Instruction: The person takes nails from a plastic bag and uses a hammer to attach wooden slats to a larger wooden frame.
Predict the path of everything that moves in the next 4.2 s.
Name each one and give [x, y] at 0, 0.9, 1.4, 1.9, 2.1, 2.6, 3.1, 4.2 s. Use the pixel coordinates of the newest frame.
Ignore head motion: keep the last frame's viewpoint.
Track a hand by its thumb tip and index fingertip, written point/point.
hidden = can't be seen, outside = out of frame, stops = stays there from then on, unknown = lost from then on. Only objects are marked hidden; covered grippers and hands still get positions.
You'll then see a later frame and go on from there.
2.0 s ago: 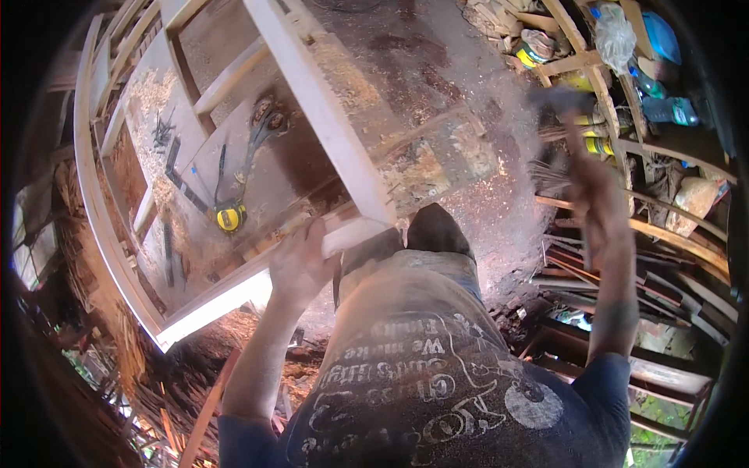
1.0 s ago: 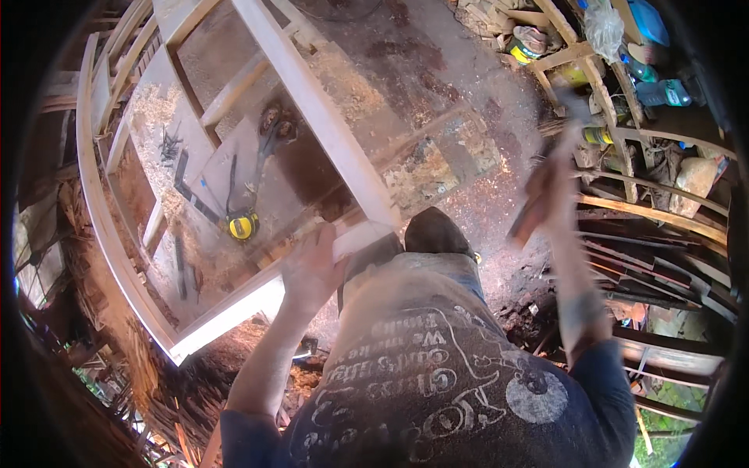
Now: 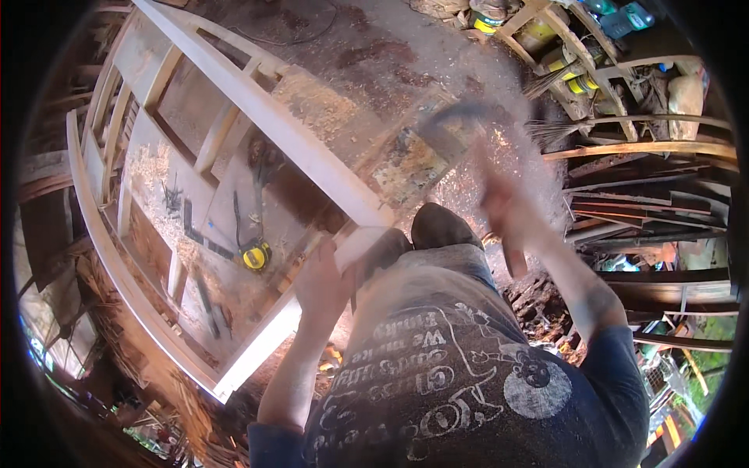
claw hammer with wooden handle: [482, 158] [470, 189] [469, 197] [456, 195] [530, 116] [492, 177] [509, 258] [474, 387]
left hand: [355, 263]/[332, 246] [350, 263]/[329, 247] [376, 245]/[352, 224] [373, 242]/[346, 227] [372, 243]/[348, 231] [377, 236]/[357, 219] [376, 190]/[361, 186] [359, 98]/[339, 100]
right hand: [488, 201]/[484, 189] [504, 203]/[503, 203] [498, 225]/[492, 202] [489, 215]/[480, 194] [527, 166]/[521, 152] [500, 219]/[494, 198] [490, 277]/[497, 276] [482, 371]/[472, 364]

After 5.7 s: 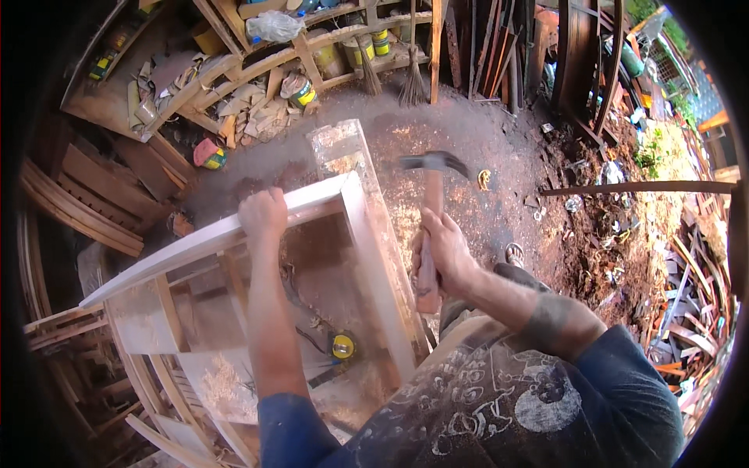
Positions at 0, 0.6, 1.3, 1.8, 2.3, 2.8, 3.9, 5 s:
claw hammer with wooden handle: [433, 201] [450, 225] [534, 188] [528, 194] [398, 218] [546, 233] [573, 275] [372, 403]
left hand: [272, 187]/[270, 203] [273, 185]/[271, 201] [268, 192]/[267, 207] [265, 193]/[263, 209] [263, 193]/[261, 205] [324, 213]/[319, 218] outside [471, 456]/[452, 464]
right hand: [417, 213]/[413, 228] [442, 217]/[434, 235] [516, 186]/[505, 200] [498, 190]/[483, 204] [402, 226]/[400, 241] [543, 232]/[548, 247] [573, 279]/[574, 281] [411, 403]/[400, 384]

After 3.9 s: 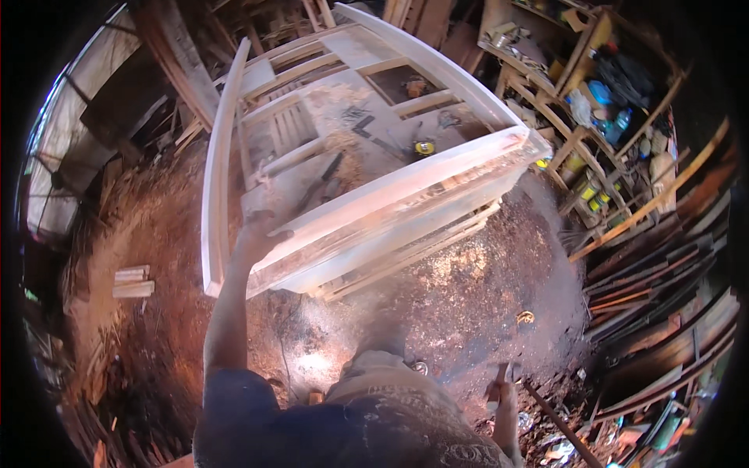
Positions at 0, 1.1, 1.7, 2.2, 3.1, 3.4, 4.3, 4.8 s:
claw hammer with wooden handle: [502, 377] [412, 144] [402, 195] [376, 374] [257, 416] [230, 377] [234, 363] [233, 337]
left hand: [295, 227]/[284, 213] [303, 279]/[291, 261] [283, 256]/[283, 242] [211, 189]/[212, 184] [234, 248]/[244, 238] [235, 260]/[237, 269] [236, 252]/[240, 277] [237, 253]/[239, 277]
right hand: [498, 378]/[495, 382] [420, 165]/[429, 164] [388, 223]/[395, 225] [361, 382]/[361, 387] [245, 410]/[239, 409] [217, 367]/[216, 369] [219, 352]/[220, 357] [216, 331]/[221, 335]

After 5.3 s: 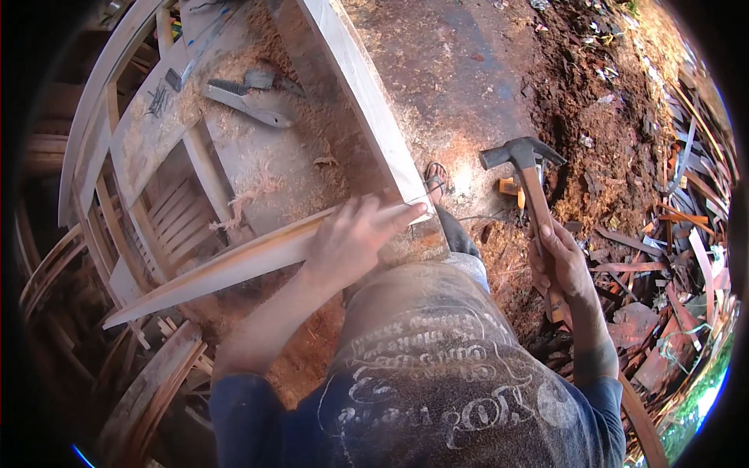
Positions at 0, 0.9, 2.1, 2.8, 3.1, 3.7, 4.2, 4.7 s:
claw hammer with wooden handle: [535, 199] [582, 173] [638, 179] [593, 159] [608, 180] [609, 189] [487, 227] [473, 222]
left hand: [371, 225]/[421, 205] [367, 226]/[413, 205] [373, 224]/[416, 205] [370, 228]/[411, 202] [356, 223]/[356, 198] [379, 202]/[366, 193] [377, 188]/[360, 179] [365, 189]/[355, 180]
right hand: [546, 224]/[530, 231] [592, 202]/[581, 213] [624, 212]/[612, 214] [602, 192]/[586, 201] [590, 209]/[576, 215] [608, 210]/[595, 219] [500, 257]/[489, 254] [534, 228]/[529, 222]

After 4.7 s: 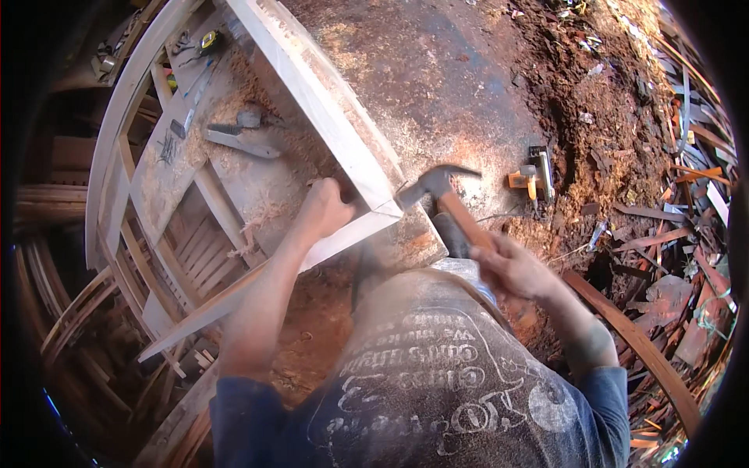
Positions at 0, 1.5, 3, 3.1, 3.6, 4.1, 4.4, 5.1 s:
claw hammer with wooden handle: [460, 215] [506, 231] [401, 240] [406, 243] [415, 311] [375, 290] [373, 282] [415, 355]
left hand: [354, 204]/[346, 198] [198, 276]/[202, 275] [198, 336]/[183, 327] [199, 337]/[183, 328] [176, 291]/[173, 277] [362, 120]/[364, 109] [375, 128]/[367, 127] [371, 123]/[359, 119]
right hand: [520, 208]/[519, 204] [495, 265]/[499, 265] [401, 273]/[409, 264] [403, 271]/[411, 267] [394, 319]/[394, 317] [371, 286]/[357, 285] [368, 279]/[355, 278] [410, 345]/[393, 339]

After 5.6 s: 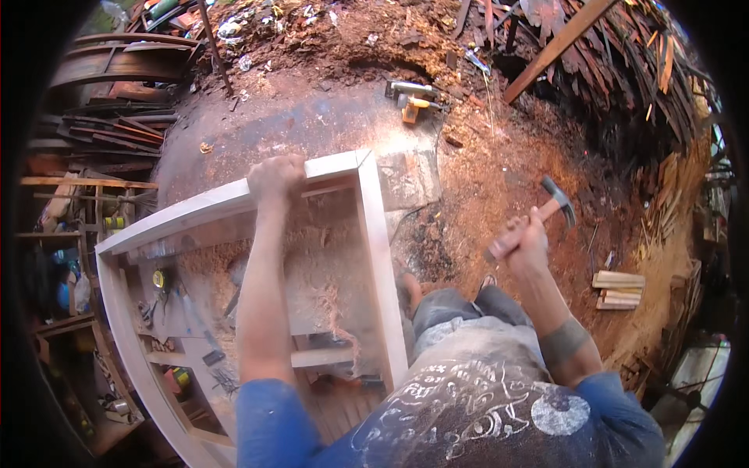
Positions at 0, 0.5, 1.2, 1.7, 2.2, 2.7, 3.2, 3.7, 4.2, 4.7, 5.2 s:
claw hammer with wooden handle: [540, 216] [468, 216] [500, 197] [415, 212] [436, 191] [398, 136] [375, 115] [391, 134] [401, 109] [420, 128] [467, 213]
left hand: [295, 155]/[288, 171] [296, 152]/[290, 166] [286, 158]/[279, 172] [289, 155]/[284, 172] [388, 212]/[345, 206] [381, 240]/[343, 231] [384, 245]/[353, 239] [385, 241]/[357, 234] [385, 233]/[359, 226] [376, 220]/[351, 214] [294, 153]/[289, 168]
right hand: [511, 209]/[500, 219] [458, 206]/[447, 219] [472, 198]/[463, 214] [409, 218]/[411, 234] [448, 214]/[448, 211] [414, 118]/[402, 116] [409, 106]/[394, 107] [425, 138]/[402, 140] [428, 125]/[426, 116] [427, 146]/[433, 151] [455, 218]/[446, 232]

